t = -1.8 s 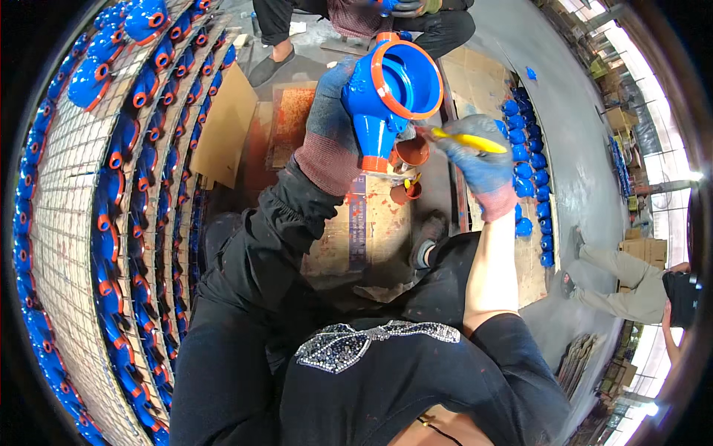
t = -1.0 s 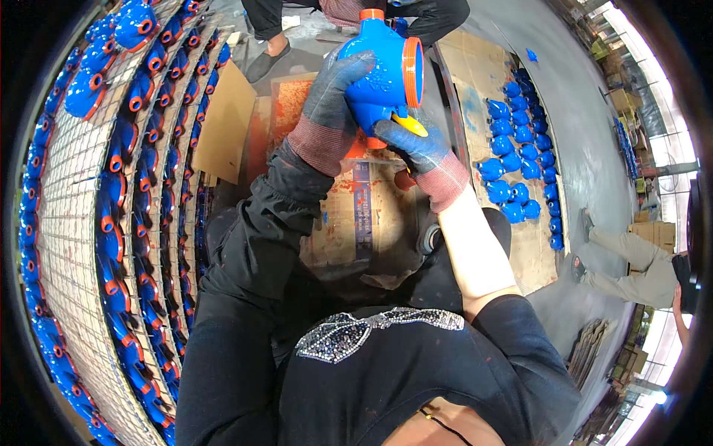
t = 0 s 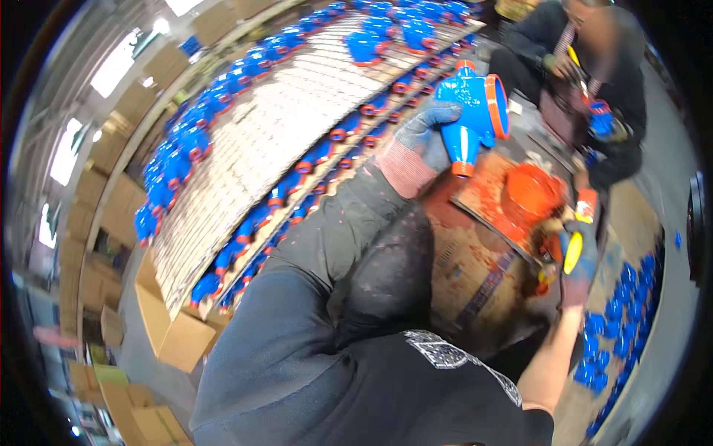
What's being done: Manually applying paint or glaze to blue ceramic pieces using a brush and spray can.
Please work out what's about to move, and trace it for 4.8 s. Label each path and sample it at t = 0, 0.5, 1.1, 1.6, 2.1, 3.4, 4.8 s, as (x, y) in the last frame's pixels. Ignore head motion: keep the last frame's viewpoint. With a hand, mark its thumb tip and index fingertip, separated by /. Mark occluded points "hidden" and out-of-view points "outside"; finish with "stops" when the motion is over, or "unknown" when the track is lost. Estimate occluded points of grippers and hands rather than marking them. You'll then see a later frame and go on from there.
blue valve housing with orange rims: (470, 111) (230, 115) (213, 122) hidden hidden hidden hidden
blue valve housing with orange rims: (584, 374) (584, 374) (584, 374) (584, 374) (584, 374) (578, 376) (536, 156)
yellow-handled paintbrush: (577, 237) (561, 227) (564, 237) (575, 233) (601, 351) (570, 391) (642, 219)
left hand: (448, 100)/(475, 92) (241, 103)/(229, 95) (223, 117)/(207, 117) (276, 81)/(270, 80) (450, 133)/(468, 118) (490, 249)/(502, 242) (515, 128)/(547, 150)
right hand: (563, 236)/(568, 228) (556, 223)/(552, 204) (565, 233)/(560, 219) (580, 226)/(574, 214) (600, 343)/(606, 341) (573, 382)/(576, 384) (617, 221)/(632, 215)

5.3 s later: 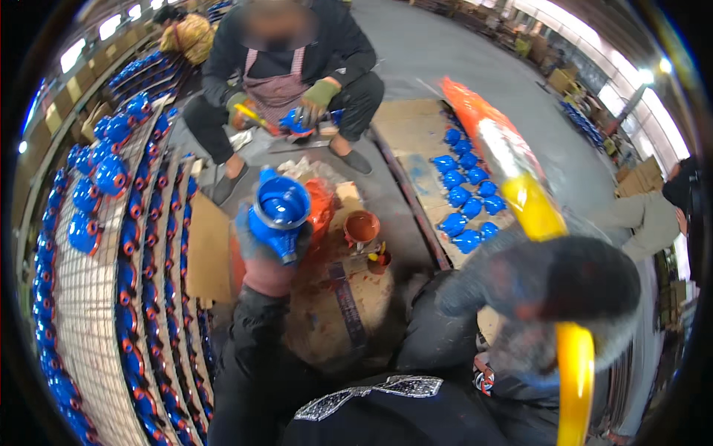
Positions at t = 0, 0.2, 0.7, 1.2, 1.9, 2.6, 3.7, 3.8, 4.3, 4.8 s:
blue valve housing with orange rims: (280, 212) (279, 219) (212, 216) (188, 220) (263, 208) (330, 207) (295, 224) (294, 230) (315, 224) (313, 251)
yellow-handled paintbrush: (540, 223) (527, 259) (392, 291) (299, 206) (354, 176) (397, 184) (385, 173) (381, 172) (377, 192) (375, 186)
left hand: (248, 197)/(276, 186) (245, 207)/(282, 201) (176, 211)/(212, 191) (158, 212)/(183, 185) (290, 224)/(260, 200) (337, 230)/(314, 190) (263, 214)/(305, 200) (284, 218)/(299, 207) (326, 249)/(305, 214) (269, 228)/(313, 216)
right hand: (518, 336)/(528, 291) (491, 336)/(491, 303) (380, 316)/(360, 312) (294, 218)/(293, 211) (342, 189)/(344, 170) (385, 197)/(392, 174) (390, 186)/(391, 166) (379, 183)/(383, 159) (365, 204)/(364, 186) (386, 200)/(388, 179)

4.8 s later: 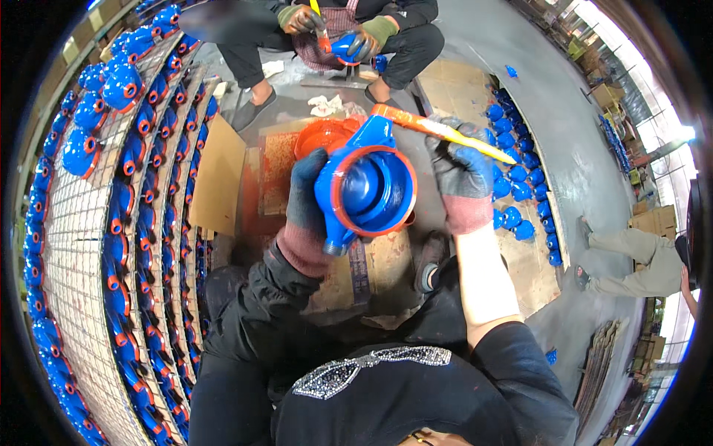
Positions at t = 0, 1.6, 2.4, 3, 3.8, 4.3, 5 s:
blue valve housing with orange rims: (363, 187) (395, 167) (370, 183) (365, 158) (341, 150) (332, 154) (311, 159)
yellow-handled paintbrush: (448, 133) (464, 156) (446, 152) (473, 138) (420, 199) (414, 230) (347, 333)
left hand: (318, 149)/(372, 147) (395, 193)/(386, 146) (327, 154)/(378, 151) (363, 157)/(359, 122) (354, 150)/(333, 127) (331, 152)/(324, 126) (332, 180)/(294, 139)
right hand: (457, 151)/(463, 130) (447, 158)/(450, 144) (444, 163)/(448, 145) (471, 138)/(480, 120) (417, 184)/(425, 170) (422, 210)/(424, 199) (375, 284)/(367, 277)

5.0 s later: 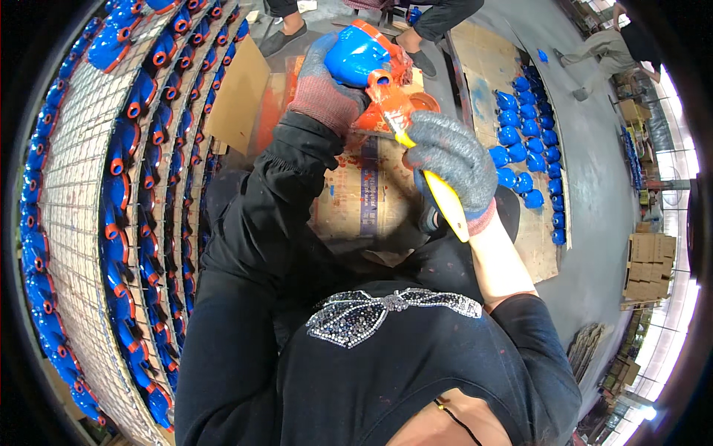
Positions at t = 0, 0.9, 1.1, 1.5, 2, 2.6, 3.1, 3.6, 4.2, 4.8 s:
blue valve housing with orange rims: (362, 58) (381, 75) (378, 71) (387, 64) (369, 58) (379, 53) (390, 63) (404, 75) (382, 71) (174, 86)
yellow-handled paintbrush: (421, 162) (505, 230) (494, 232) stops
spray paint can: hidden (454, 252) (454, 252) (470, 243) (496, 229) (528, 177) (518, 145) (484, 109) (529, 193) hidden
left hand: (379, 81)/(348, 37) (359, 42)/(392, 55) (356, 39)/(387, 49) (364, 31)/(397, 46) (342, 26)/(382, 37) (342, 18)/(384, 20) (356, 21)/(400, 30) (378, 35)/(410, 46) (359, 29)/(408, 45) (158, 98)/(171, 48)
right hand: (419, 170)/(415, 157) (491, 233)/(500, 227) (485, 229)/(488, 227) (445, 237)/(448, 230) (489, 237)/(512, 219) (539, 173)/(567, 156) (495, 129)/(524, 96) (461, 120)/(461, 75) (516, 179)/(536, 152) (442, 178)/(449, 164)

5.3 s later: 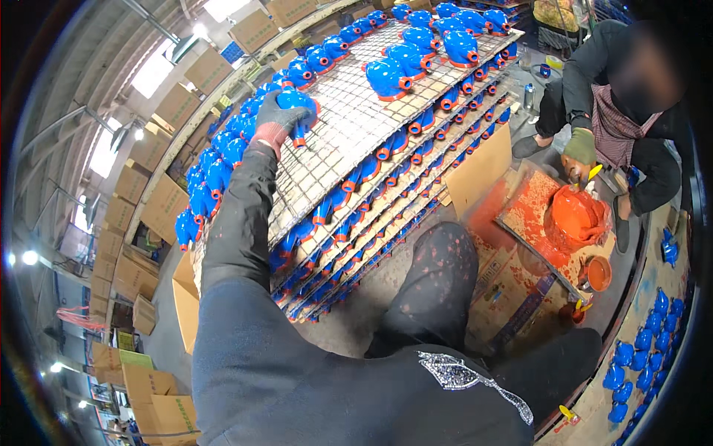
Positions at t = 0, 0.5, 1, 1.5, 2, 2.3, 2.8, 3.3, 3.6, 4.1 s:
blue valve housing with orange rims: (295, 111) (278, 115) hidden hidden hidden hidden hidden hidden hidden hidden
blue valve housing: (618, 411) (618, 411) (618, 411) (618, 411) (618, 411) (618, 411) (611, 411) (620, 394) (637, 303) (573, 201)
yellow-handled paintbrush: (568, 414) (568, 414) (574, 412) (559, 410) (580, 416) (608, 410) (598, 416) (625, 408) (677, 314) (613, 211)
left hand: (307, 110)/(286, 93) (285, 104)/(269, 104) (322, 65)/(321, 61) (485, 150)/(499, 134) (554, 210)/(563, 205) (551, 220)/(557, 211) (545, 237)/(549, 225) (558, 276)/(562, 263) (606, 301)/(631, 260) (553, 168)/(586, 189)
right hand: (557, 299)/(565, 286) (538, 252)/(541, 240) (564, 407)/(571, 403) (550, 406)/(561, 404) (579, 414)/(584, 413) (611, 406)/(612, 409) (604, 411)/(603, 414) (624, 398)/(627, 397) (664, 303)/(673, 296) (603, 205)/(607, 198)

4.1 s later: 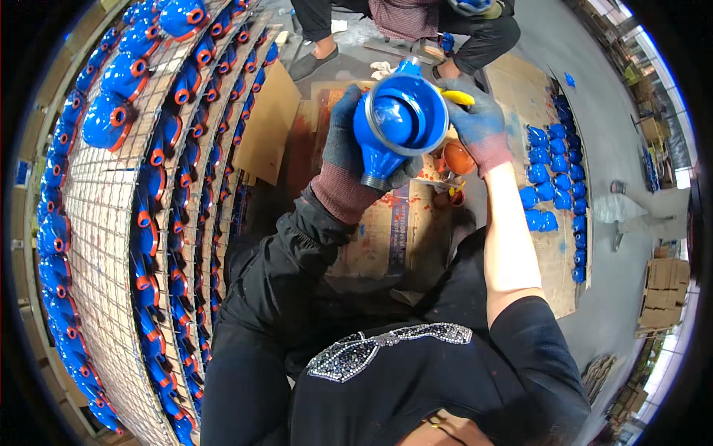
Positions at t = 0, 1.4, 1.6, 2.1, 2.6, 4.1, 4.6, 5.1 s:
blue valve housing: (399, 120) (443, 124) (451, 126) (410, 96) (406, 112) (411, 113) (399, 118) (385, 120)
yellow-handled paintbrush: (455, 97) (550, 115) (558, 125) (535, 125) (506, 118) (534, 155) (506, 151) (517, 122)
left hand: (350, 89)/(410, 94) (428, 151)/(433, 100) (433, 153)/(447, 106) (430, 102)/(410, 74) (357, 90)/(419, 92) (428, 137)/(405, 96) (354, 92)/(402, 88) (348, 90)/(390, 87)
right hand: (438, 95)/(440, 84) (504, 109)/(518, 90) (513, 116)/(525, 98) (513, 131)/(531, 113) (518, 145)/(524, 126) (501, 148)/(511, 132) (495, 156)/(517, 150) (515, 132)/(530, 115)

